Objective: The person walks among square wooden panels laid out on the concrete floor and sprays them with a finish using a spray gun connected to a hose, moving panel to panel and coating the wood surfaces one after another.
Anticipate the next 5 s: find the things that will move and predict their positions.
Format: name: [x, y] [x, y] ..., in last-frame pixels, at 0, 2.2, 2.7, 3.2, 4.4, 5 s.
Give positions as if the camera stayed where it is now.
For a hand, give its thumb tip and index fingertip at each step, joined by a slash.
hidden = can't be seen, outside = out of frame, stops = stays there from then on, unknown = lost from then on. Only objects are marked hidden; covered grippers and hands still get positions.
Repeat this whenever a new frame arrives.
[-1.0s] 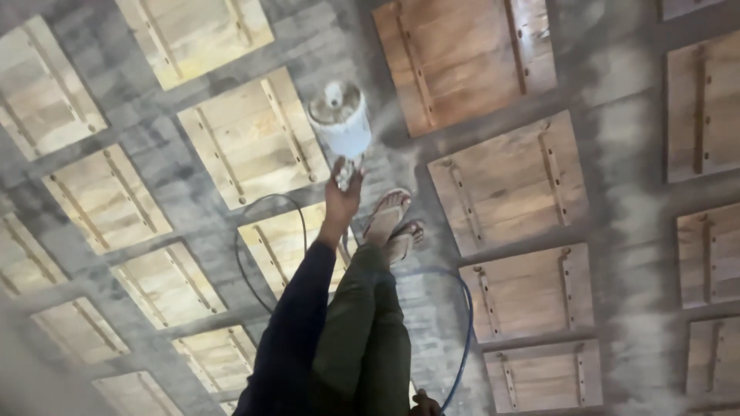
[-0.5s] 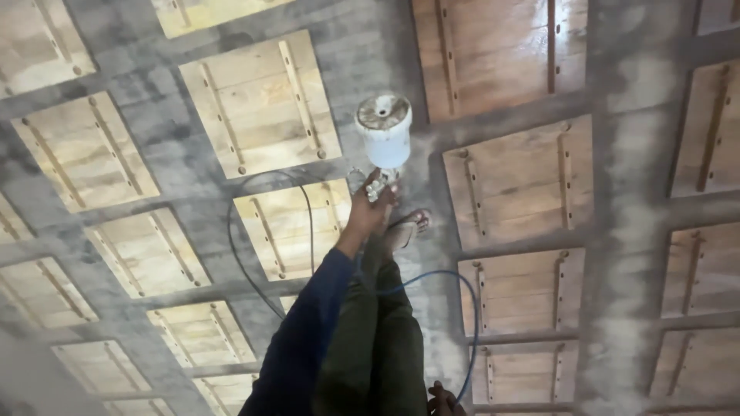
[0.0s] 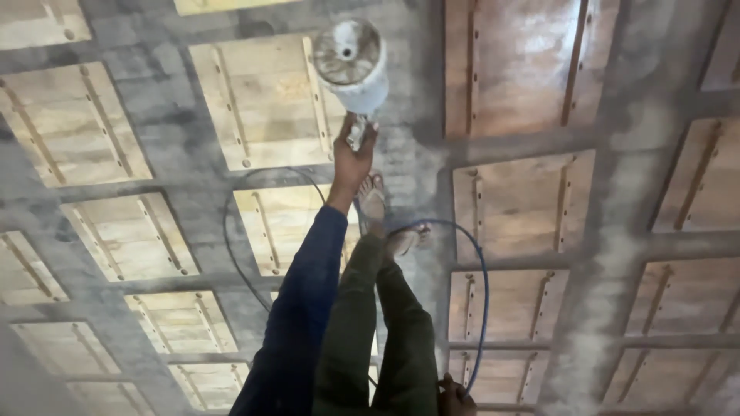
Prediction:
spray gun with white cup: [357, 88] outside outside outside outside outside
blue air hose: [472, 240] [452, 114] [440, 123] [427, 132] outside outside
left hand: [376, 130]/[362, 116] outside outside outside outside outside
right hand: [447, 373]/[443, 382] [444, 227]/[438, 246] unknown

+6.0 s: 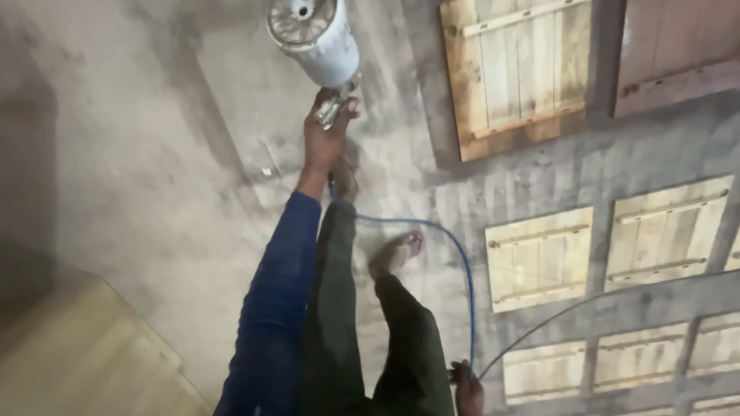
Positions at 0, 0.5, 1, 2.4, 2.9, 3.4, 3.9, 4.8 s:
spray gun with white cup: [325, 58] outside outside outside outside outside outside outside
blue air hose: [453, 238] [349, 180] [440, 110] outside [614, 11] [605, 5] outside [383, 163]
left hand: [352, 104]/[341, 84] outside outside outside outside outside outside [422, 19]/[424, 4]
right hand: [465, 361]/[451, 363] [412, 300]/[412, 295] [410, 231]/[401, 232] [485, 98]/[479, 107] [563, 80]/[568, 84] [570, 67]/[553, 56] [573, 101]/[550, 101] [351, 262]/[351, 263]

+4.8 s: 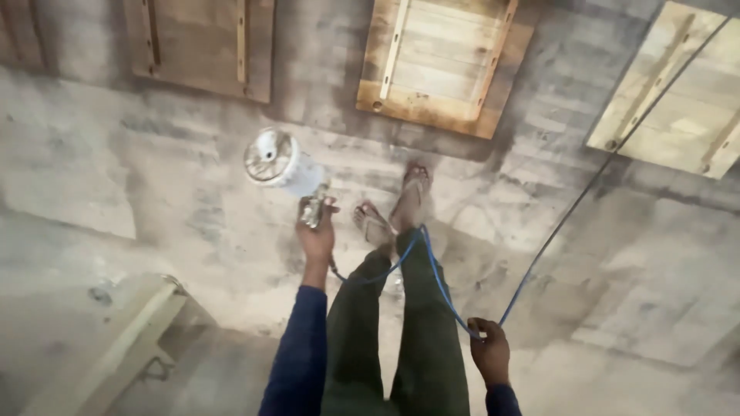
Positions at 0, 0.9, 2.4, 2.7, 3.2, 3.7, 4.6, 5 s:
spray gun with white cup: [293, 176] [362, 206] [420, 170] [424, 156] [429, 142] [443, 124] [443, 81] [433, 64]
blue air hose: [424, 233] [464, 226] [502, 211] [496, 200] [507, 192] [516, 186] [508, 158] [517, 149]
left hand: [330, 196]/[323, 188] [396, 226]/[386, 221] [445, 199]/[432, 192] [441, 185]/[430, 177] [446, 172]/[437, 166] [457, 156]/[447, 147] [449, 120]/[444, 107] [445, 97]/[437, 88]
right hand: [473, 317]/[475, 316] [485, 276]/[477, 259] [525, 257]/[513, 248] [527, 255]/[514, 245] [536, 246]/[520, 241] [543, 241]/[528, 244] [532, 228]/[517, 234] [532, 220]/[518, 214]

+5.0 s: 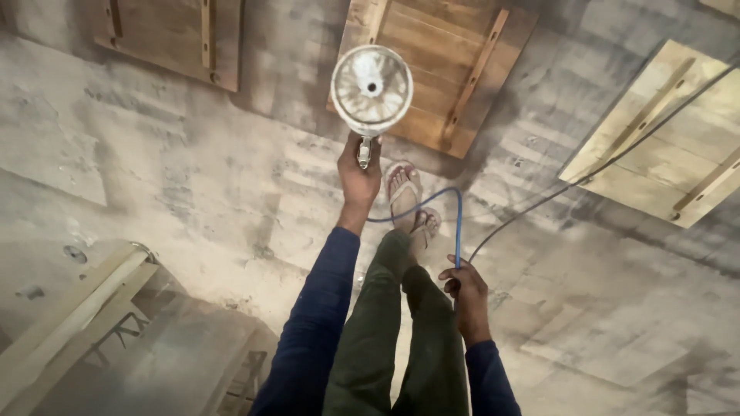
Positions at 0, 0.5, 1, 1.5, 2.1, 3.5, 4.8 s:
spray gun with white cup: [370, 104] [403, 145] [465, 117] [427, 168] [285, 95] [202, 50] outside
blue air hose: [459, 193] [476, 188] [533, 199] [511, 211] [464, 192] [265, 195] [250, 139]
left hand: [379, 140]/[373, 129] [397, 174]/[389, 159] [454, 163]/[438, 141] [426, 209]/[409, 193] [315, 136]/[311, 123] [182, 93]/[193, 75] outside
right hand: [459, 270]/[450, 258] [484, 269]/[476, 257] [573, 278]/[550, 280] [557, 275]/[542, 283] [501, 284]/[487, 280] [280, 245]/[297, 238] [282, 225]/[293, 215]

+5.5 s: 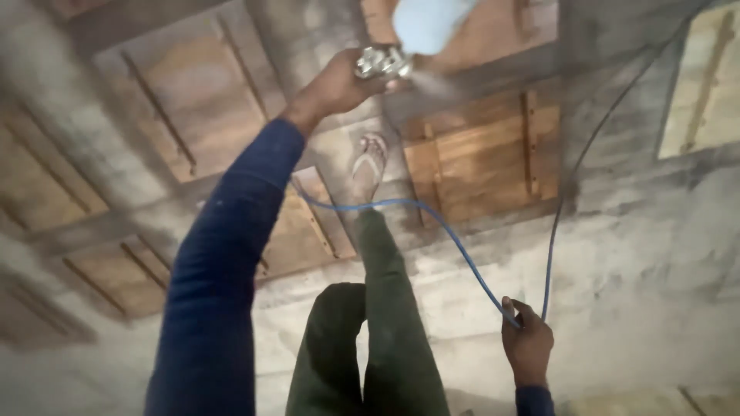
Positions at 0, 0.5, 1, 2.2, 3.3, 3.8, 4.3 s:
spray gun with white cup: [416, 37] [534, 18] [333, 117] outside outside outside outside
blue air hose: [425, 208] [487, 185] [430, 269] [636, 365] [739, 350] outside outside
left hand: [394, 84]/[397, 51] [503, 50]/[508, 15] [331, 179]/[329, 156] outside outside unknown
right hand: [505, 297]/[512, 301] [545, 297]/[543, 306] [526, 315]/[529, 321] outside outside outside outside

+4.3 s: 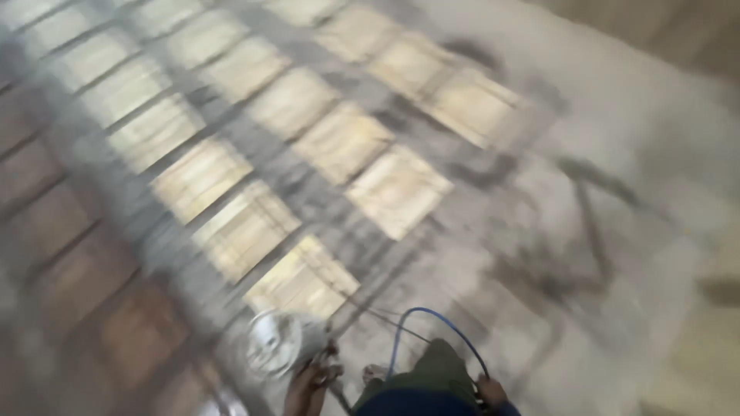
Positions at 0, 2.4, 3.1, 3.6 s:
spray gun with white cup: [289, 347] [369, 313] [369, 332] [377, 355]
blue air hose: [428, 311] hidden hidden [479, 374]
left hand: [325, 385]/[332, 368] [389, 326]/[386, 307] [391, 352]/[388, 331] [410, 379]/[404, 366]

